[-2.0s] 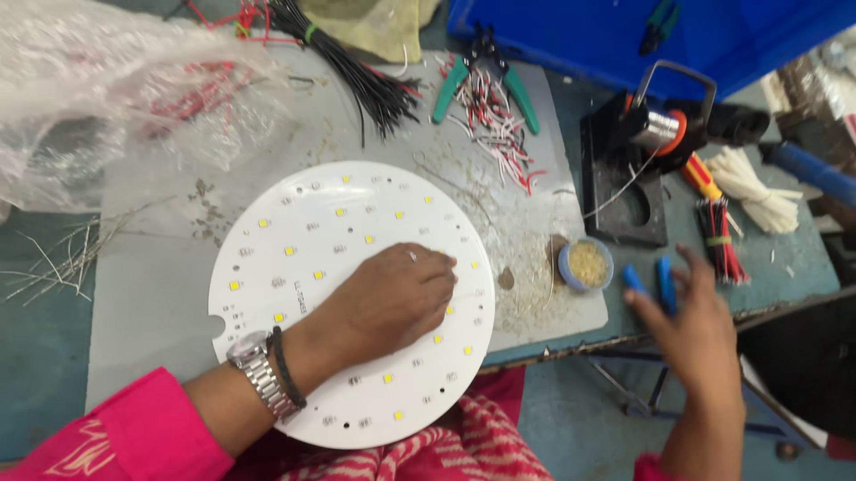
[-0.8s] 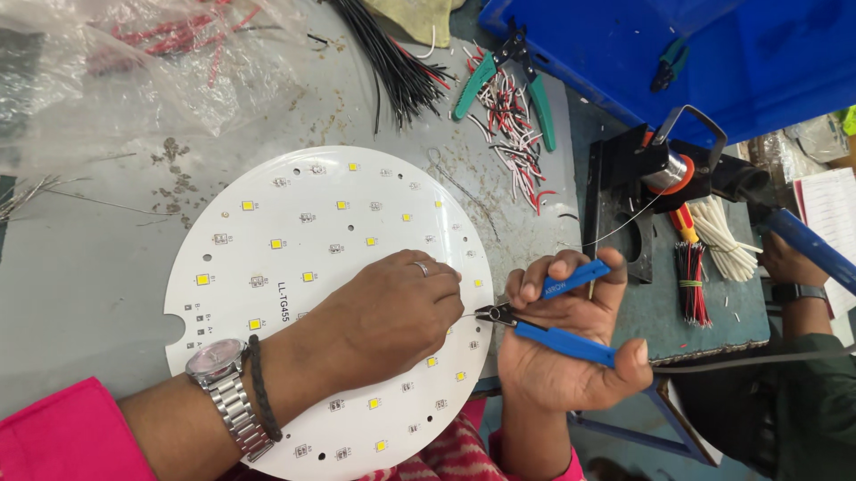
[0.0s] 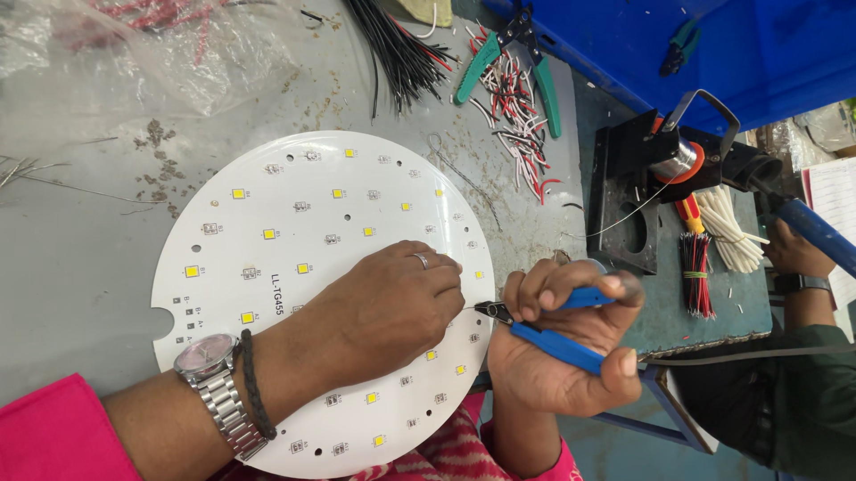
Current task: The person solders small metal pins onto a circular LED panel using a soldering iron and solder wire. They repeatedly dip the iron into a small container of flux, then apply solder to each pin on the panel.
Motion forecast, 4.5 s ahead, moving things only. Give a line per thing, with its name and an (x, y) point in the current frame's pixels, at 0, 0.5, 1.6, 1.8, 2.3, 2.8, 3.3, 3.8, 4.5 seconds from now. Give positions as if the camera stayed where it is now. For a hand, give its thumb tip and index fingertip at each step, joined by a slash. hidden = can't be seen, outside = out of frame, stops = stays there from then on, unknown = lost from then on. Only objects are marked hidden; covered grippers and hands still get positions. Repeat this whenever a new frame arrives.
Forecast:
blue-handled flush cutters: (546, 321) (687, 320) (664, 308) stops
blue-handled soldering iron: (797, 218) (797, 218) hidden hidden (754, 200) (720, 359) (595, 379) (583, 375) (584, 373)
short thin metal wire: (469, 307) (444, 321) (365, 315) (370, 309) (378, 311) (395, 311) (408, 312) stops
left hand: (436, 319)/(436, 316) (424, 317)/(429, 301) (340, 335)/(341, 319) (340, 326)/(341, 310) (351, 320)/(358, 301) (368, 321)/(378, 302) (379, 321)/(382, 308) stops
right hand: (637, 359)/(593, 303) (727, 329)/(736, 272) (641, 317)/(686, 299) (717, 303)/(710, 295) (755, 216)/(738, 222) (718, 350)/(698, 340) (586, 359)/(587, 347) (565, 350)/(570, 338) (566, 345)/(573, 331)

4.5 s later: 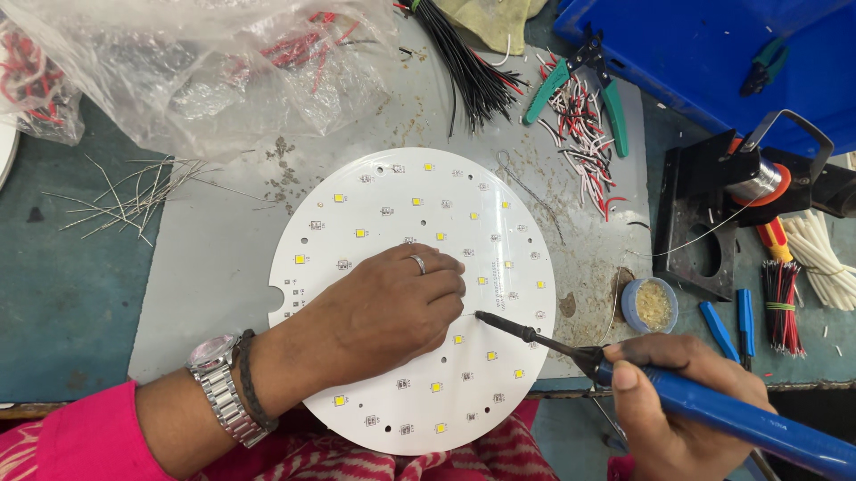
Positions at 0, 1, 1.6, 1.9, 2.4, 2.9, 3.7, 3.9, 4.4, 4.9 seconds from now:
blue-handled flush cutters: (734, 333) (734, 333) (734, 333) (734, 333) (734, 333) (734, 333) (757, 393) (608, 330) (557, 324) (552, 331)
blue-handled soldering iron: (642, 383) (639, 385) (648, 382) (650, 380) outside outside stops
short thin metal wire: (468, 314) (470, 314) (469, 316) (470, 315) (439, 311) (426, 304) (462, 310) (473, 311) (490, 314) hidden
left hand: (436, 320)/(441, 311) (437, 322)/(440, 314) (437, 322)/(440, 312) (437, 322)/(440, 313) (415, 319)/(418, 306) (402, 313)/(405, 299) (436, 315)/(436, 307) (442, 315)/(443, 310) (454, 325)/(450, 324) (454, 327)/(450, 327)
right hand: (623, 362)/(631, 349) (614, 368)/(625, 354) (636, 363)/(644, 353) (640, 366)/(647, 358) outside (812, 234)/outside outside (749, 370)/(704, 279) (649, 360)/(624, 293) (641, 356)/(617, 316)

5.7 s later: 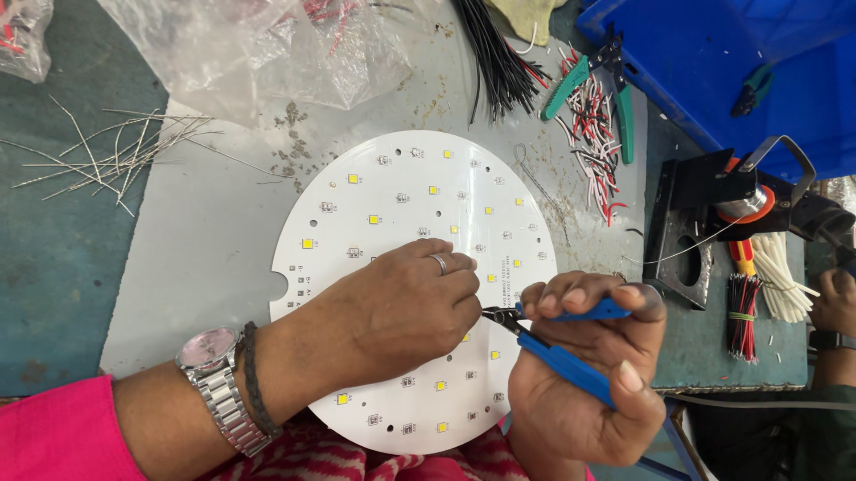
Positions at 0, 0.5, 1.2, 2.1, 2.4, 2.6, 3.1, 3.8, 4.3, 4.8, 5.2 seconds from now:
blue-handled flush cutters: (552, 334) (556, 339) (699, 329) (705, 352) stops
blue-handled soldering iron: (848, 254) (848, 254) (848, 254) (848, 254) (855, 263) outside (773, 459) (704, 430) (704, 435) (711, 436) (692, 431)
left hand: (444, 320)/(437, 322) (441, 319)/(439, 315) (418, 287)/(421, 275) (451, 340)/(452, 328) (455, 338)/(458, 327) (460, 338)/(463, 326) (469, 341)/(473, 330) (473, 344)/(480, 333) stops
right hand: (630, 376)/(610, 317) (655, 383)/(626, 336) (679, 313)/(705, 301) (803, 278)/(797, 271) (805, 248)/(804, 244) (825, 277)/(811, 273) (705, 415)/(725, 403) (637, 394)/(643, 386) (643, 401)/(650, 391) (651, 403)/(660, 394) (637, 401)/(645, 392)

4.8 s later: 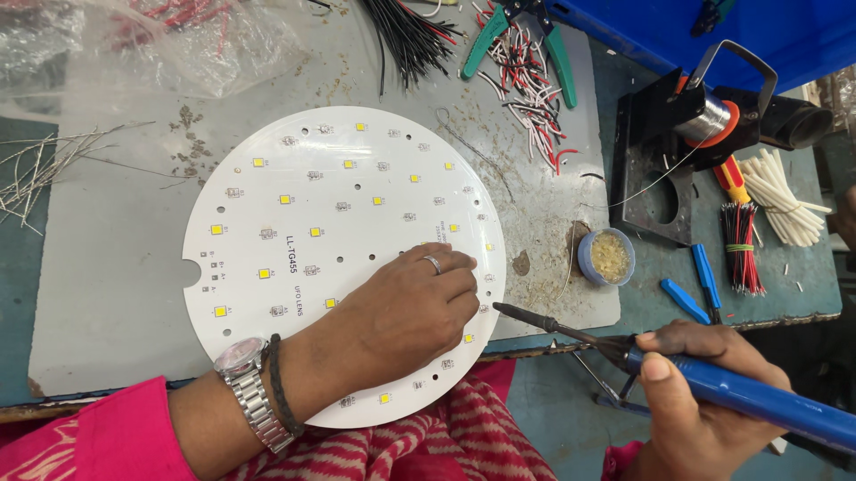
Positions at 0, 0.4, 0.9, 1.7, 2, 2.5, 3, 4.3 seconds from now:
blue-handled flush cutters: (698, 293) (698, 293) (698, 293) (698, 293) (698, 293) (698, 293) (698, 293) (567, 322)
blue-handled soldering iron: (669, 369) (656, 368) (657, 368) (653, 366) (676, 373) (801, 326) outside (848, 165)
left hand: (455, 319)/(461, 308) (454, 315)/(460, 307) (454, 316)/(461, 307) (452, 317)/(459, 308) (452, 315)/(459, 309) (447, 319)/(454, 311) (430, 321)/(438, 306) (455, 321)/(462, 308)
right hand: (645, 352)/(657, 343) (632, 354)/(642, 344) (632, 353)/(641, 340) (630, 351)/(637, 343) (660, 354)/(672, 346) (782, 337)/(800, 329) outside (683, 366)/(636, 281)

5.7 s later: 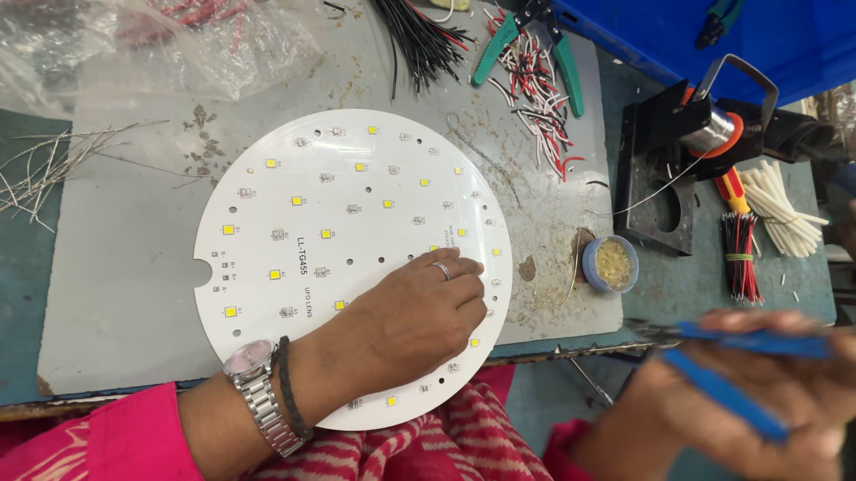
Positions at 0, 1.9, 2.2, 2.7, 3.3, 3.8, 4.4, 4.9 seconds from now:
blue-handled flush cutters: (722, 361) (700, 276) stops
blue-handled soldering iron: (843, 176) hidden (650, 297) (634, 346) (622, 341) (723, 419) (627, 423) (629, 423)
left hand: (458, 325)/(466, 314) (285, 325)/(278, 312) (300, 352)/(296, 339) (328, 350)/(332, 332) (329, 348)/(330, 329) (433, 301)/(415, 297) (502, 218)/(487, 212) (490, 217)/(488, 214)
right hand: (815, 405)/(803, 326) (701, 318)/(691, 302) (668, 328)/(652, 308) (664, 341)/(654, 346) (648, 344)/(639, 348) (737, 438)/(722, 423) (622, 431)/(613, 423) (622, 435)/(609, 426)

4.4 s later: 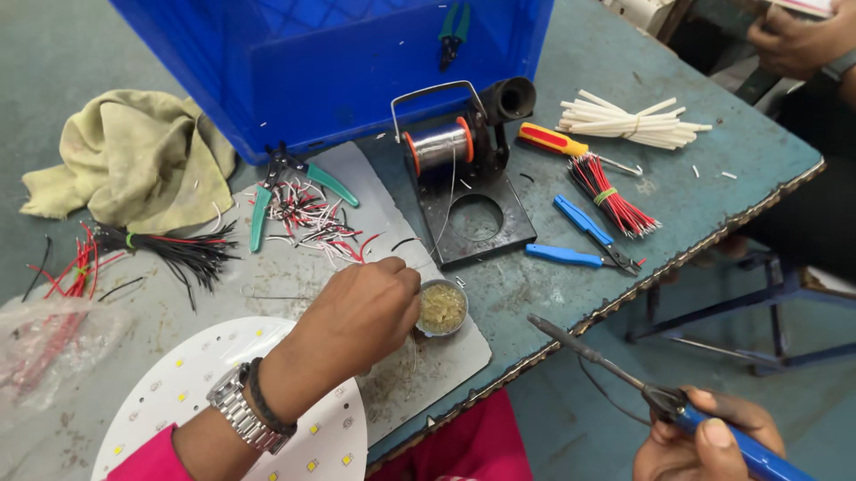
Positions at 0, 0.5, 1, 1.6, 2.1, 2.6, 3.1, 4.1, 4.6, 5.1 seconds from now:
blue-handled soldering iron: (689, 417) (685, 419) (692, 420) (691, 416) (682, 410) (685, 411) (690, 406) (694, 404) (716, 393) (643, 300)
short thin metal wire: hidden hidden hidden (419, 285) (409, 289) (414, 291) (411, 302) (419, 288) (338, 366) outside
left hand: (410, 298)/(397, 301) (409, 300)/(408, 298) (411, 303)/(402, 305) (402, 298)/(399, 295) (394, 293)/(392, 304) (400, 304)/(399, 298) (386, 328)/(382, 320) (404, 293)/(404, 302) (366, 319)/(369, 327) outside
right hand: (710, 423)/(700, 416) (710, 429)/(695, 423) (718, 436)/(703, 424) (717, 426)/(708, 422) (704, 415)/(695, 414) (707, 420)/(697, 416) (713, 418)/(701, 413) (720, 413)/(709, 408) (738, 386)/(725, 379) (688, 313)/(668, 307)

